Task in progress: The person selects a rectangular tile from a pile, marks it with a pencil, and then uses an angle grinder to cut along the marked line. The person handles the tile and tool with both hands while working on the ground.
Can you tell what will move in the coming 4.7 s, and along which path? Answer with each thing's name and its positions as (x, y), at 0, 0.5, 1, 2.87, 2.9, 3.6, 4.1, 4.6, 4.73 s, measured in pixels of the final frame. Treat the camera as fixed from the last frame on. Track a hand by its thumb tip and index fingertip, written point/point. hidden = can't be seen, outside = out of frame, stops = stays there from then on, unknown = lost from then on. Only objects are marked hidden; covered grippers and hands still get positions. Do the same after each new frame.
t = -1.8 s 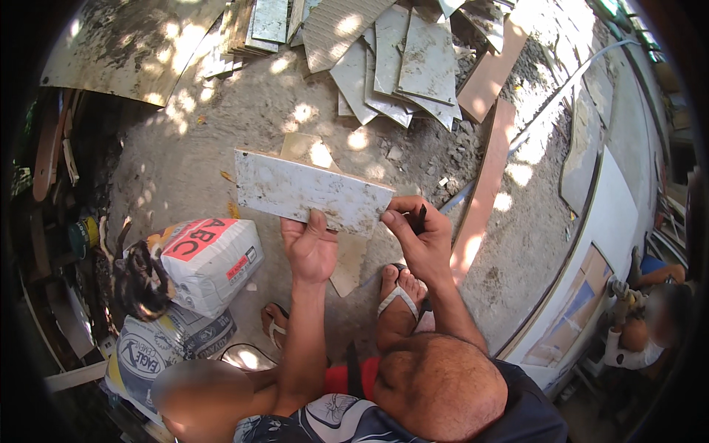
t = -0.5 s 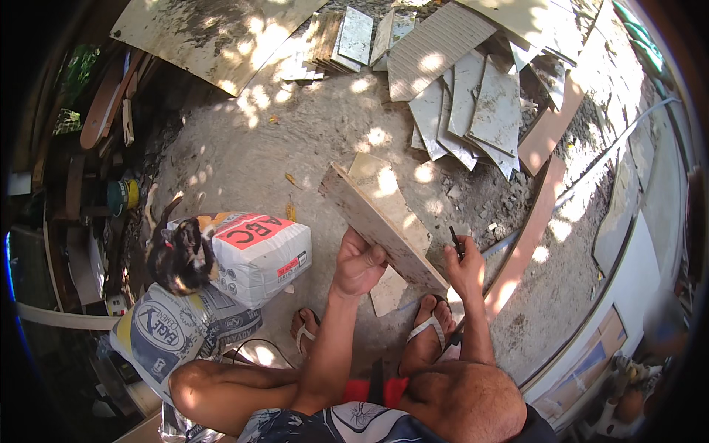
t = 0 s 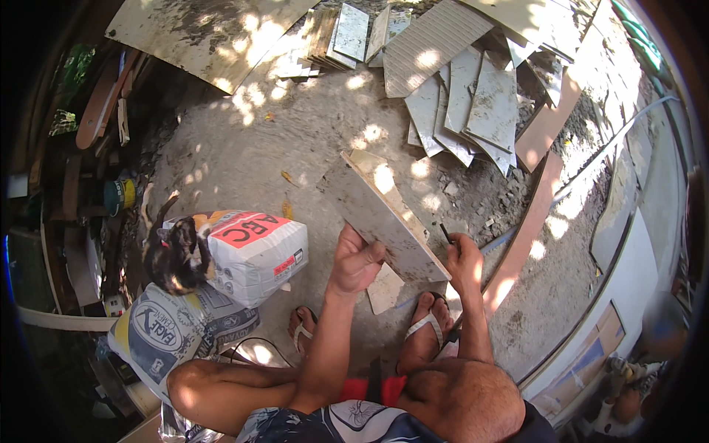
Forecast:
white rectangular tile: (380, 219) (380, 228) (379, 230) outside outside hidden (540, 301) stops
black pencil: (448, 236) (446, 237) (447, 238) (448, 255) stops
narrow reddish wooden strip: (526, 235) (526, 235) (526, 235) (526, 235) (526, 235) (526, 235) (526, 235) (526, 235) (501, 261)
left hand: (376, 249)/(374, 205) (373, 247)/(372, 227) (370, 249)/(370, 234) outside outside unknown
right hand: (451, 247)/(452, 238) (449, 246)/(452, 237) (447, 249)/(450, 240) (465, 292)/(481, 264) (468, 299)/(483, 271) (584, 433)/(598, 413) (466, 368)/(469, 353) (457, 369)/(456, 357) (470, 365)/(469, 357)

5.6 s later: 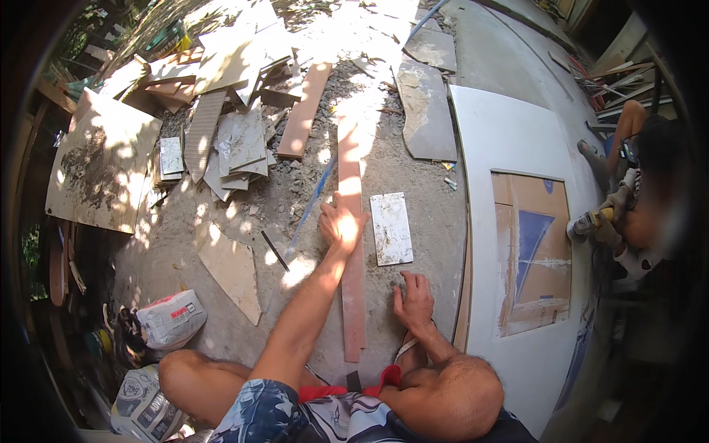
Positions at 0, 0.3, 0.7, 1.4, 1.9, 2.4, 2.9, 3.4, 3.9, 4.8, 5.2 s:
white rectangular tile: (391, 228) (391, 228) (390, 224) (399, 235) (425, 218) (388, 228) (371, 236) (370, 240) (385, 245) (402, 250) (416, 262)
narrow reddish wooden strip: (350, 221) (341, 215) (224, 169) (221, 179) stops
long wide wooden plank: (322, 61) (322, 61) (322, 61) (322, 65) (376, 118) (384, 144) (384, 144) (382, 135) (397, 153) (429, 160) (428, 172)
left hand: (366, 220)/(337, 198) (354, 217)/(327, 193) (236, 182)/(220, 161) (308, 148)/(283, 136) (385, 207)/(349, 186) (357, 250)/(347, 243) (369, 244)/(362, 244) (368, 237)/(359, 241) (382, 241)/(375, 243) (398, 248)/(389, 243) (410, 257)/(405, 251)
right hand: (397, 291)/(404, 273) (379, 259)/(398, 229) (383, 264)/(405, 230) (394, 277)/(417, 240) (413, 267)/(441, 226) (382, 262)/(408, 231) (381, 262)/(391, 250) (379, 259)/(381, 266) (394, 265)/(394, 269) (401, 272)/(399, 275) (418, 284)/(416, 282)

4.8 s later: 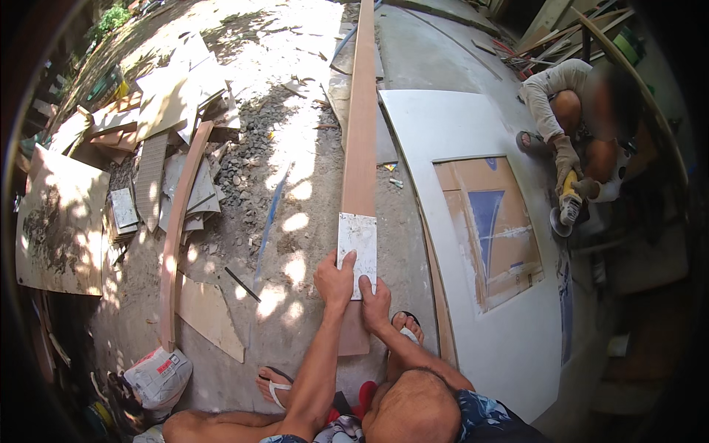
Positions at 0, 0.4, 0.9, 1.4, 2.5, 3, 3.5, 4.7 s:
white rectangular tile: (357, 255) (371, 263) (351, 262) (322, 274) (318, 294) (300, 301) (308, 302) (314, 331)
long wide wooden plank: (360, 161) (363, 171) (362, 175) (332, 178) (329, 203) (327, 185) (311, 194) (330, 224)
left hand: (352, 254)/(343, 252) (366, 259)/(360, 255) (340, 258)/(341, 263) (309, 277)/(313, 276) (311, 305)/(297, 305) (298, 289)/(276, 294) (318, 270)/(300, 268) (325, 294)/(309, 287)
right hand: (362, 277)/(361, 280) (381, 282)/(379, 282) (354, 283)/(357, 278) (326, 299)/(331, 288) (325, 321)/(341, 334) (306, 303)/(324, 320) (332, 247)/(334, 257) (344, 276)/(345, 280)

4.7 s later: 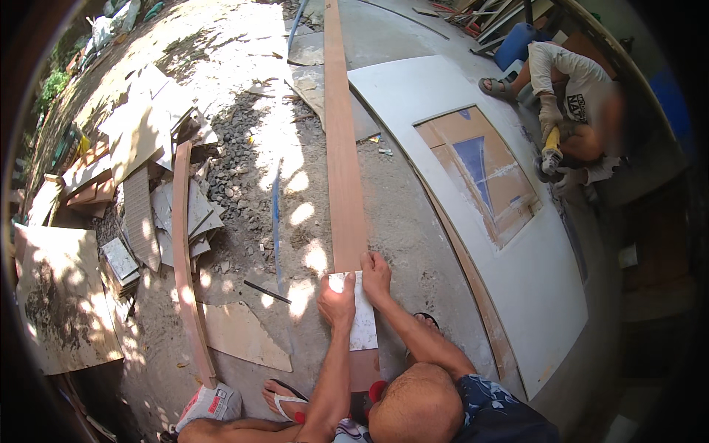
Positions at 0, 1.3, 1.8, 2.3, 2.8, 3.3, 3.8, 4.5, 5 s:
white rectangular tile: (357, 310) (345, 277) (340, 276) stops
long wide wooden plank: (347, 199) (334, 194) stops
yellow angle grinder: (551, 152) (551, 152) (551, 152) (551, 152) (551, 152) (551, 152) (551, 152) (492, 205) (386, 249)
left hand: (352, 275)/(334, 273) (317, 246)/(303, 243) (311, 242)/(296, 238) (275, 88)/(265, 90) (285, 117)/(283, 111) (236, 199)/(230, 198) (228, 196)/(220, 195) (483, 262)/(474, 242) (373, 245)/(385, 234)
right hand: (363, 253)/(365, 257) (342, 268)/(346, 266) (449, 257)/(445, 264) (378, 317)/(377, 319) (408, 295)/(403, 299) (476, 276)/(474, 273) (536, 222)/(563, 204) (499, 247)/(517, 239) (391, 291)/(414, 276)

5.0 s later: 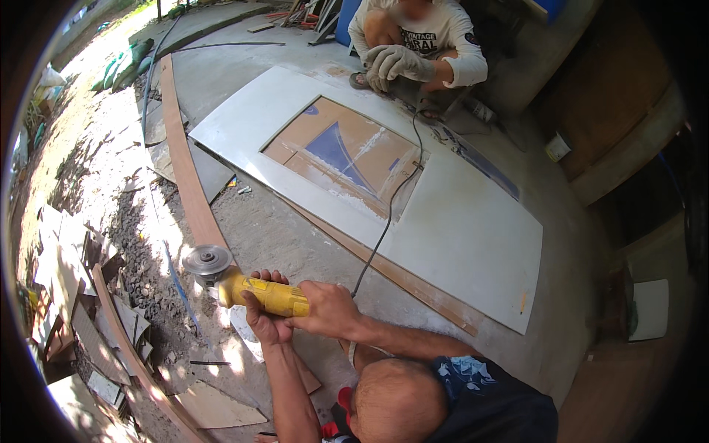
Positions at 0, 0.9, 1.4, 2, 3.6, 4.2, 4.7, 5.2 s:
white rectangular tile: (246, 330) (246, 330) (246, 330) (246, 330) (258, 312) (244, 341) (257, 310) (257, 308)
yellow angle grinder: (255, 290) (282, 284) (298, 295) (314, 298) (309, 277) (247, 324) (237, 319) (233, 317)
left hand: (245, 291)/(256, 274) (290, 292)/(295, 280) (283, 292)/(308, 278) (296, 289)/(322, 282) (253, 305)/(234, 302) (241, 335)/(216, 327) (255, 339)/(218, 322) (251, 333)/(219, 320)
right hand: (288, 321)/(303, 297) (298, 322)/(296, 290) (304, 323)/(303, 301) (320, 326)/(320, 304) (317, 307)/(322, 278) (270, 346)/(268, 322) (259, 339)/(259, 318) (258, 337)/(257, 318)

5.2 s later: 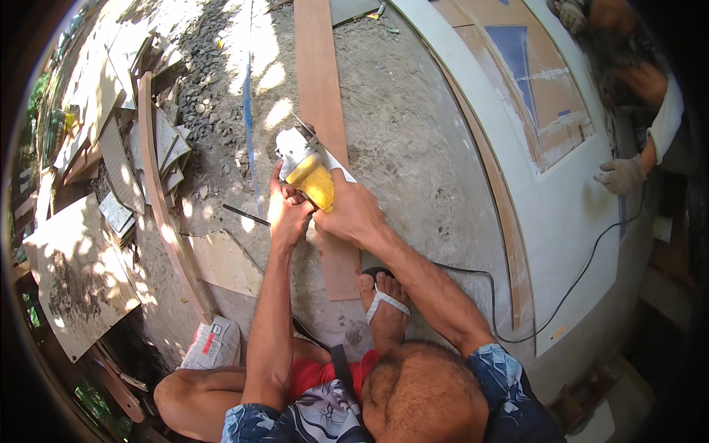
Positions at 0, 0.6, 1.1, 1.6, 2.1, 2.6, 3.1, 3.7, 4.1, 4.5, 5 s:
white rectangular tile: (340, 171) (339, 169) (339, 168) (339, 168) (341, 170) (343, 174) (349, 181) (352, 188) (353, 189) (308, 151) (316, 140)
yellow angle grinder: (309, 177) (309, 176) (310, 176) (310, 177) (313, 179) (314, 184) (323, 191) (331, 198) (337, 202) (314, 187) (311, 159)
left hand: (318, 199)/(284, 165) (316, 197)/(284, 168) (318, 201)/(282, 164) (320, 199)/(282, 163) (319, 202)/(282, 164) (309, 204)/(278, 165) (310, 202)/(281, 164) (310, 196)/(281, 163) (311, 194)/(279, 162) (288, 164)/(262, 137) (292, 164)/(285, 149)

